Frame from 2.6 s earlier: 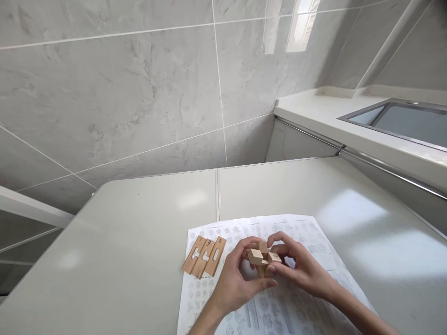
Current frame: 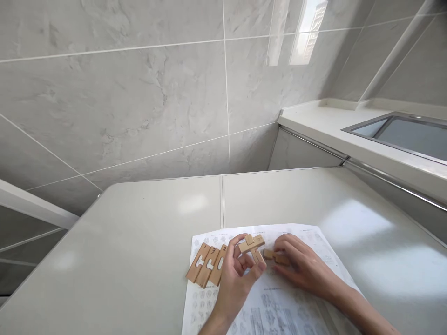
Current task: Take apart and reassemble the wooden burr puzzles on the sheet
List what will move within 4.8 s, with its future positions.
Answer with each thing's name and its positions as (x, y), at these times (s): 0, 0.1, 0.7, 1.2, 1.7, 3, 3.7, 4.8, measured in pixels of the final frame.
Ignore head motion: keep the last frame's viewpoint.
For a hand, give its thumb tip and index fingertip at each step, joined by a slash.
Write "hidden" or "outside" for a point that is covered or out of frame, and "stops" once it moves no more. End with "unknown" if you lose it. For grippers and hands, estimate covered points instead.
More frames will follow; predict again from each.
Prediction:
pale wooden block burr puzzle: (252, 247) (252, 247) (261, 255) stops
left hand: (266, 261)/(249, 236) (266, 261)/(249, 237) (280, 277)/(257, 243) (281, 277)/(260, 245) (284, 281)/(264, 245) (285, 279)/(263, 249) (285, 279)/(266, 248) (280, 280)/(262, 245)
right hand: (276, 260)/(278, 261) (278, 260)/(278, 257) (279, 253)/(279, 254) (279, 260)/(273, 255) (277, 260)/(270, 256) (274, 260)/(269, 258) stops

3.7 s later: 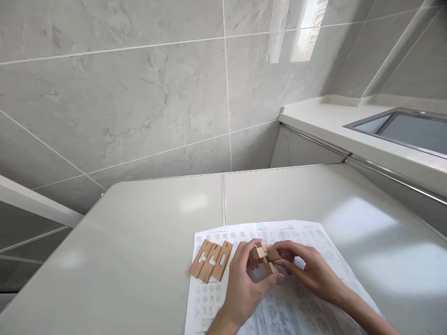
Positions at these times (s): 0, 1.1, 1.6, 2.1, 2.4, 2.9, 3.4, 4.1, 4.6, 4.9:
pale wooden block burr puzzle: (263, 255) (264, 253) (267, 256) (270, 262) (272, 244) (297, 217) (303, 218) stops
pale notched wooden bar: (273, 254) (270, 251) (274, 259) (273, 265) (277, 250) hidden hidden hidden hidden hidden
left hand: (287, 273)/(267, 244) (281, 275)/(264, 241) (272, 275)/(268, 243) (267, 275)/(274, 247) (268, 268)/(259, 234) (267, 269)/(269, 250) (269, 271)/(273, 257) (269, 273)/(272, 259) (267, 274)/(274, 262) (238, 269)/(244, 260)
right hand: (276, 256)/(270, 254) (275, 250)/(268, 254) (276, 249)/(266, 259) (276, 251)/(269, 264) (283, 238)/(276, 245) (305, 221)/(306, 221) (307, 219)/(313, 221) (310, 220)/(316, 221) (275, 255)/(283, 268) (273, 253)/(281, 267)

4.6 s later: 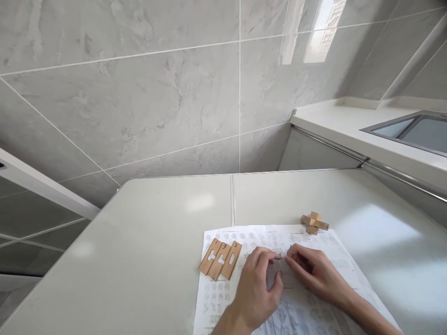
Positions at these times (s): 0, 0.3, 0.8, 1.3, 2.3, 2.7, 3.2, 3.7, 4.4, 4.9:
flat wooden piece with oval slot: (231, 261) (231, 261) (231, 261) (231, 261) (231, 261) (239, 262) (274, 265) (275, 262) (280, 250) (284, 246)
flat notched wooden piece marked 3: (219, 262) (219, 262) (219, 262) (219, 262) (219, 262) (229, 270) (263, 274) (262, 263) (265, 262) (273, 261)
flat wooden piece with side notch: (210, 257) (210, 257) (212, 252) (213, 259) (216, 263) (225, 263) (238, 262) (250, 262) hidden hidden
left hand: (276, 274)/(284, 263) (247, 267)/(254, 259) (218, 276)/(212, 251) (220, 283)/(214, 257) (232, 286)/(223, 244) (249, 285)/(245, 242) (292, 301)/(283, 244) (266, 297)/(259, 240) (272, 282)/(262, 267) (267, 271)/(267, 272)
right hand: (284, 256)/(293, 271) (283, 254)/(291, 270) (283, 257)/(289, 270) (284, 257)/(289, 269) (281, 256)/(288, 270) (281, 255)/(288, 269) (281, 255)/(287, 268) (280, 271)/(274, 248) (280, 266)/(277, 238) (284, 258)/(280, 234)

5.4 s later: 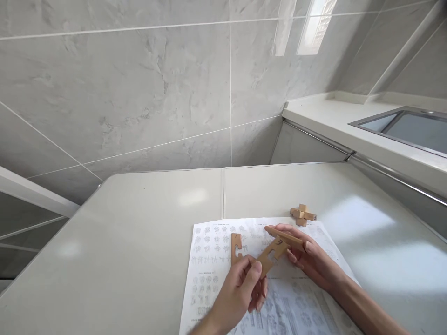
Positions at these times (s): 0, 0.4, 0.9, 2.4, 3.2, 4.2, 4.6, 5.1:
flat wooden piece with oval slot: (285, 237) (283, 242) (281, 244) (271, 278) (265, 273) (239, 243) stops
flat notched wooden piece marked 3: (271, 255) (269, 257) (267, 258) (279, 268) (267, 258) (239, 235) stops
flat wooden piece with side notch: (236, 248) (236, 248) (236, 248) (236, 248) (236, 248) (257, 273) (259, 273) (257, 265)
left hand: (262, 260)/(261, 282) (263, 262)/(258, 283) (257, 262)/(252, 283) (270, 274)/(275, 294) (261, 269)/(274, 287) (237, 245)/(243, 267) (240, 245)/(245, 265) (241, 245)/(247, 263)
right hand: (302, 239)/(275, 229) (302, 251)/(272, 233) (300, 262)/(269, 234) (299, 329)/(259, 257) (300, 321)/(257, 253) (267, 279)/(258, 269) (267, 293)/(254, 274) (265, 286)/(255, 267)

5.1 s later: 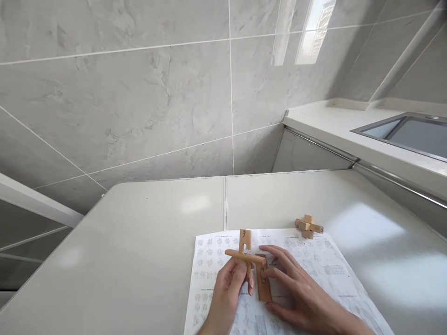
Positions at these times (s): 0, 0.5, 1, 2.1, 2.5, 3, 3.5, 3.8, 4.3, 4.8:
flat wooden piece with oval slot: (246, 257) (247, 260) (251, 269) (271, 282) (272, 281) (284, 255) (290, 244) (289, 241) (287, 241) (285, 242)
flat notched wooden piece marked 3: (244, 247) (246, 249) (249, 254) (271, 269) (272, 268) (286, 247) (287, 243) (286, 242) stops
flat wooden piece with side notch: (263, 280) (268, 278) (274, 259) (277, 284) (279, 285) (285, 257) (285, 245) (285, 243) (281, 233) (279, 234)
left hand: (246, 260)/(252, 279) (250, 264)/(253, 284) (259, 272)/(267, 273) (273, 296)/(280, 297) (273, 295)/(276, 301) (271, 295)/(275, 280) (251, 275)/(254, 263) (251, 277)/(252, 259) stops
right hand: (272, 303)/(261, 283) (272, 299)/(262, 261) (296, 274)/(269, 251) (289, 305)/(266, 257) (290, 304)/(266, 256) (285, 265)/(284, 235) (286, 252)/(291, 230) (286, 250)/(291, 228) (286, 252)/(290, 230) (318, 229)/(324, 227)

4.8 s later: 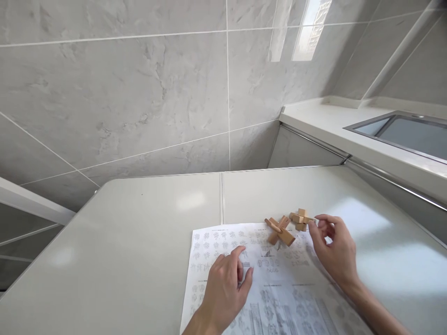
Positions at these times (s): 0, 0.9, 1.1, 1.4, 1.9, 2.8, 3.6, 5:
pale wooden block burr puzzle: (301, 220) (311, 219) (293, 243) (263, 272) (257, 282) (261, 288) (256, 279) (264, 285)
left hand: (247, 269)/(249, 251) (247, 269)/(250, 254) (253, 273)/(250, 253) (274, 303)/(251, 246) (280, 325)/(262, 264) (284, 331)/(269, 272) (281, 307)/(260, 261) (283, 317)/(267, 263)
right hand: (311, 222)/(317, 220) (320, 220)/(317, 221) (305, 249)/(306, 239) (278, 277)/(272, 269) (267, 284)/(268, 287) (269, 285)/(273, 291) (268, 283)/(277, 290) (286, 301)/(257, 256)

